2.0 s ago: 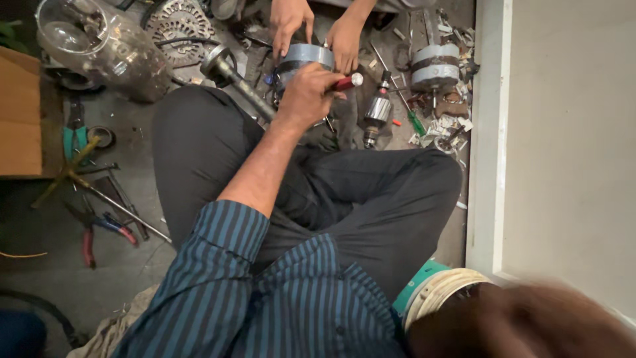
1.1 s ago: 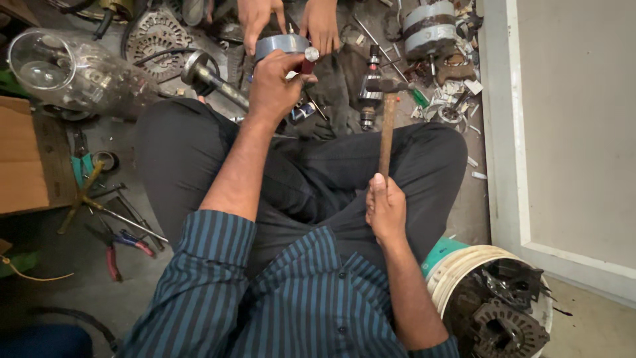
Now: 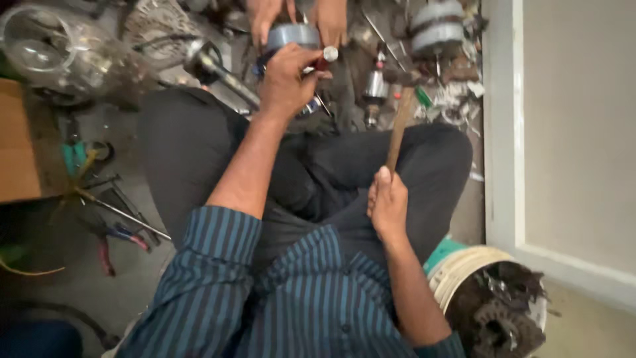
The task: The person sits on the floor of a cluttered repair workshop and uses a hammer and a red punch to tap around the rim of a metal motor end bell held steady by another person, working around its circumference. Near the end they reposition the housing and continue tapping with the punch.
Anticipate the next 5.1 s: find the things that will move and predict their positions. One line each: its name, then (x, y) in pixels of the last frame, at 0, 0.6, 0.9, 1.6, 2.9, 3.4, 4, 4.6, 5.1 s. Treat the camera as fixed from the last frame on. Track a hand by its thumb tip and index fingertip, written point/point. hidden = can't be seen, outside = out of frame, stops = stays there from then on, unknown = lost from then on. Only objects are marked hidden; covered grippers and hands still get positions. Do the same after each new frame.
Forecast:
wooden-handled hammer: (399, 127) (388, 125) (587, 246) (395, 113) (374, 131) (390, 113) (576, 154) (414, 121) (388, 121)
red metal punch: (322, 61) (319, 65) (322, 66) (309, 53) (325, 61) (307, 48) (317, 66) (318, 71) (306, 62)
left hand: (327, 75)/(324, 55) (325, 79)/(321, 62) (327, 78)/(323, 60) (323, 65)/(319, 51) (324, 74)/(322, 58) (318, 65)/(312, 46) (320, 78)/(319, 61) (321, 72)/(326, 60) (311, 72)/(306, 54)
right hand: (386, 170)/(377, 186) (379, 172)/(370, 187) (506, 227)/(473, 220) (387, 160)/(382, 179) (422, 164)/(405, 177) (382, 160)/(371, 175) (470, 200)/(451, 201) (391, 157)/(383, 173) (377, 172)/(370, 188)

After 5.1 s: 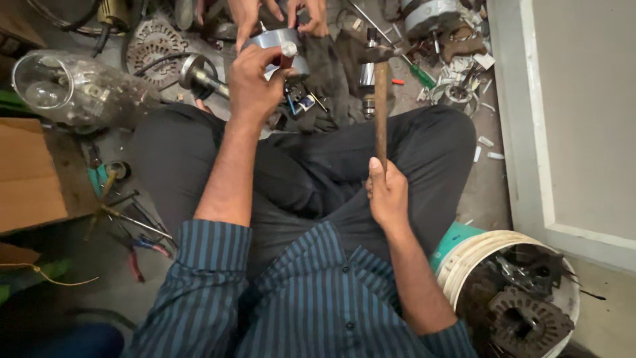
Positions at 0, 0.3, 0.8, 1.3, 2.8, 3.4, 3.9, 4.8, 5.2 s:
wooden-handled hammer: (382, 107) (391, 108) (382, 107) (379, 106) (364, 114) (365, 106) stops
red metal punch: (286, 59) (273, 63) (271, 60) (227, 82) (246, 83) (246, 82) (250, 78) (278, 52) (280, 59)
left hand: (294, 68)/(284, 51) (286, 73)/(281, 59) (289, 65)/(279, 56) (203, 48)/(211, 61) (237, 48)/(240, 68) (237, 47)/(242, 67) (231, 45)/(239, 60) (288, 58)/(278, 39) (293, 63)/(290, 43)
right hand: (376, 162)/(371, 179) (380, 162)/(374, 178) (376, 160)/(371, 178) (375, 160)/(370, 177) (371, 159)/(360, 162) stops

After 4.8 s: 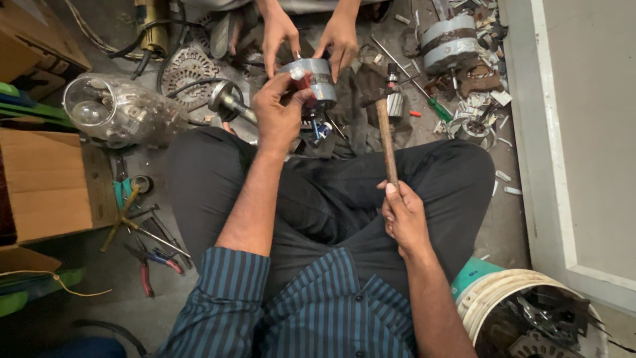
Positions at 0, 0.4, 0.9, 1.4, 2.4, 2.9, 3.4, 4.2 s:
wooden-handled hammer: (386, 137) (386, 138) (386, 139) (396, 135) (403, 142) (405, 144) (409, 143) (424, 143)
red metal punch: (303, 85) (305, 91) (324, 99) (320, 93) (348, 87) (311, 81) (308, 91) (310, 115)
left hand: (312, 91)/(305, 73) (316, 95)/(315, 77) (327, 104)/(329, 84) (330, 95)/(326, 80) (339, 97)/(344, 84) (317, 90)/(319, 74) (309, 99)/(312, 82) (311, 114)/(314, 99)
right hand: (390, 187)/(379, 189) (390, 186)/(379, 189) (392, 187)/(382, 191) (390, 196)/(382, 186) (495, 250)/(481, 232) (403, 186)/(400, 202) (403, 185)/(398, 203) (415, 195)/(401, 189)

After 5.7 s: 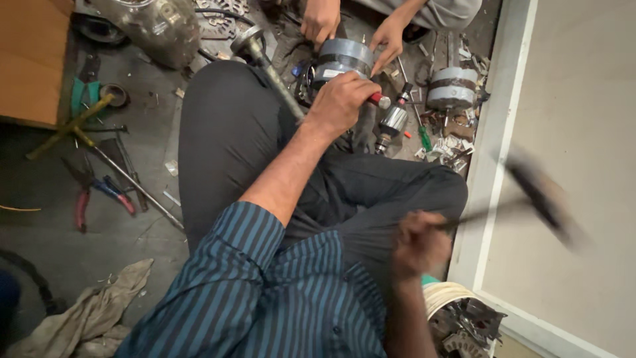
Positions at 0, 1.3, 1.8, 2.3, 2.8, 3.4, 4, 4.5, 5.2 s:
wooden-handled hammer: (502, 207) (410, 163) (409, 165) (403, 165) (398, 166) (398, 167) (529, 344) (423, 166) (423, 165)
red metal punch: (374, 97) (360, 81) (372, 94) (379, 95) (366, 92) (367, 97) (378, 95) (358, 80) (363, 94)
left hand: (361, 99)/(377, 89) (355, 90)/(366, 75) (365, 99)/(376, 86) (363, 98)/(382, 88) (362, 97)/(373, 85) (359, 99)/(376, 86) (366, 99)/(382, 90) (355, 91)/(363, 73) (358, 99)/(372, 84)
right hand: (441, 231)/(420, 224) (394, 194)/(387, 209) (392, 200)/(383, 213) (502, 328)/(488, 301) (389, 203)/(380, 216) (383, 203)/(373, 215) (472, 273)/(452, 257) (404, 200)/(389, 208) (404, 198)/(388, 206)

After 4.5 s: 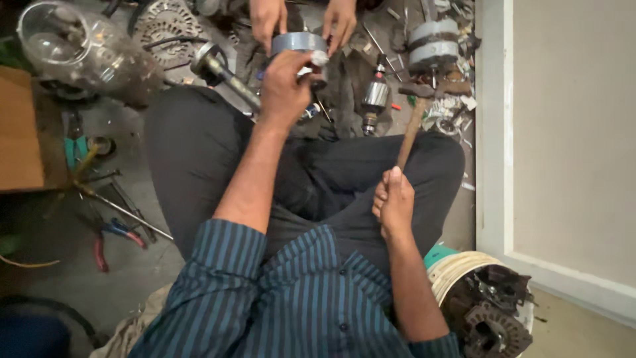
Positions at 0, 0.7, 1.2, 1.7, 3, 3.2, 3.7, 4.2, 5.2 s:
wooden-handled hammer: (410, 133) (408, 133) (404, 132) hidden (365, 121) (383, 126) (431, 141) (356, 143) hidden
red metal punch: (312, 64) (319, 76) (325, 77) (333, 69) (324, 73) (324, 70) (315, 69) (319, 73) (326, 73)
left hand: (313, 75)/(314, 54) (317, 82)/(324, 64) (336, 81)/(328, 64) (337, 79)/(331, 63) (324, 80)/(325, 63) (326, 79)/(324, 62) (320, 78)/(318, 62) (328, 82)/(322, 63) (329, 83)/(328, 68)
right hand: (399, 174)/(385, 185) (396, 172)/(382, 184) (392, 175)/(382, 187) outside/(613, 315) (371, 171)/(369, 185) (591, 246)/(557, 236) (395, 172)/(383, 186) (361, 180)/(363, 187) (601, 313)/(553, 290)

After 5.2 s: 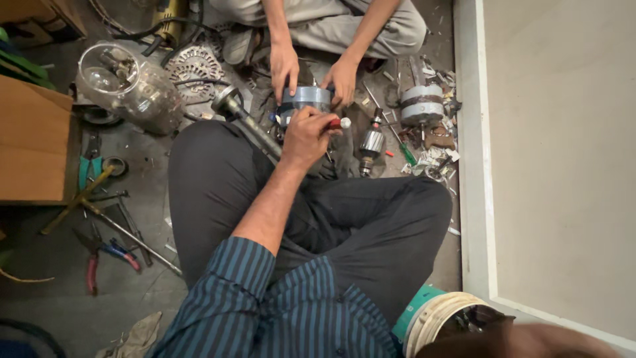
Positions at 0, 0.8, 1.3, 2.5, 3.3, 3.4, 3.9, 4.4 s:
wooden-handled hammer: hidden (355, 186) hidden (391, 179) (355, 173) (358, 171) (357, 176) (357, 180)
red metal punch: (334, 123) (325, 124) (328, 122) (311, 120) (328, 131) (327, 129) (332, 127) (325, 126)
left hand: (336, 132)/(336, 120) (332, 133)/(328, 118) (331, 130)/(329, 115) (319, 129)/(318, 114) (330, 136)/(330, 123) (332, 136)/(330, 121) (332, 134)/(330, 124) (328, 131)/(327, 119)
right hand: (573, 345)/(532, 324) (354, 225)/(353, 233) (578, 319)/(536, 306) (378, 225)/(366, 230) (355, 218)/(350, 226) (357, 216)/(353, 225) (423, 217)/(408, 228) (355, 218)/(354, 227)

